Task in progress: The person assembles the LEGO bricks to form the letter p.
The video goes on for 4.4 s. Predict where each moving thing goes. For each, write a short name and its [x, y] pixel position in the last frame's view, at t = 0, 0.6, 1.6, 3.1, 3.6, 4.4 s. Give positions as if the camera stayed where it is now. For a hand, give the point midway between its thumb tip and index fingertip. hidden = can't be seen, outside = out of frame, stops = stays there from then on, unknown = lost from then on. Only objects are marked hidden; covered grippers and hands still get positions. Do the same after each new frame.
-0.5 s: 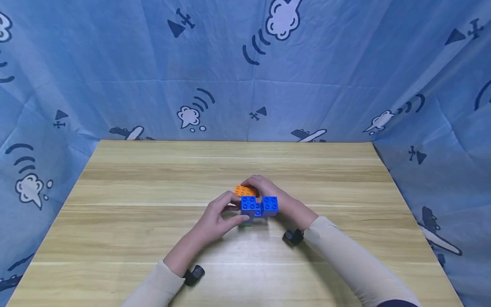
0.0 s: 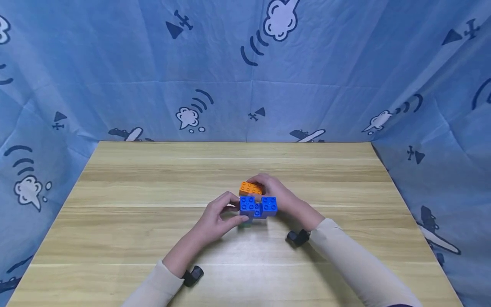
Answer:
orange LEGO brick: [251, 189] [263, 179] [261, 186] [255, 200] stops
right hand: [256, 190] [267, 181] [265, 188] [259, 202] stops

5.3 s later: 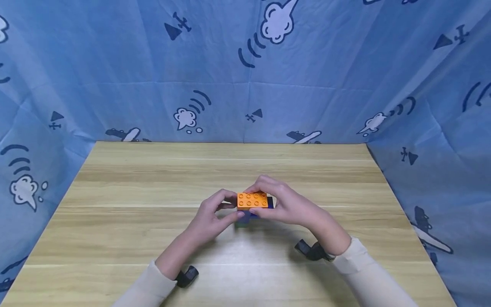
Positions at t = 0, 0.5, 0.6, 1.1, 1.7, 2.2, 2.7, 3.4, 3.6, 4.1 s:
orange LEGO brick: [252, 201] [252, 201] [253, 201] [252, 202] [253, 201] [251, 186] [249, 186] stops
left hand: [250, 207] [250, 207] [251, 207] [250, 207] [250, 208] [249, 197] stops
right hand: [256, 204] [257, 203] [257, 203] [275, 207] [278, 208] [276, 199] [273, 198] [270, 199] [269, 200] [270, 203]

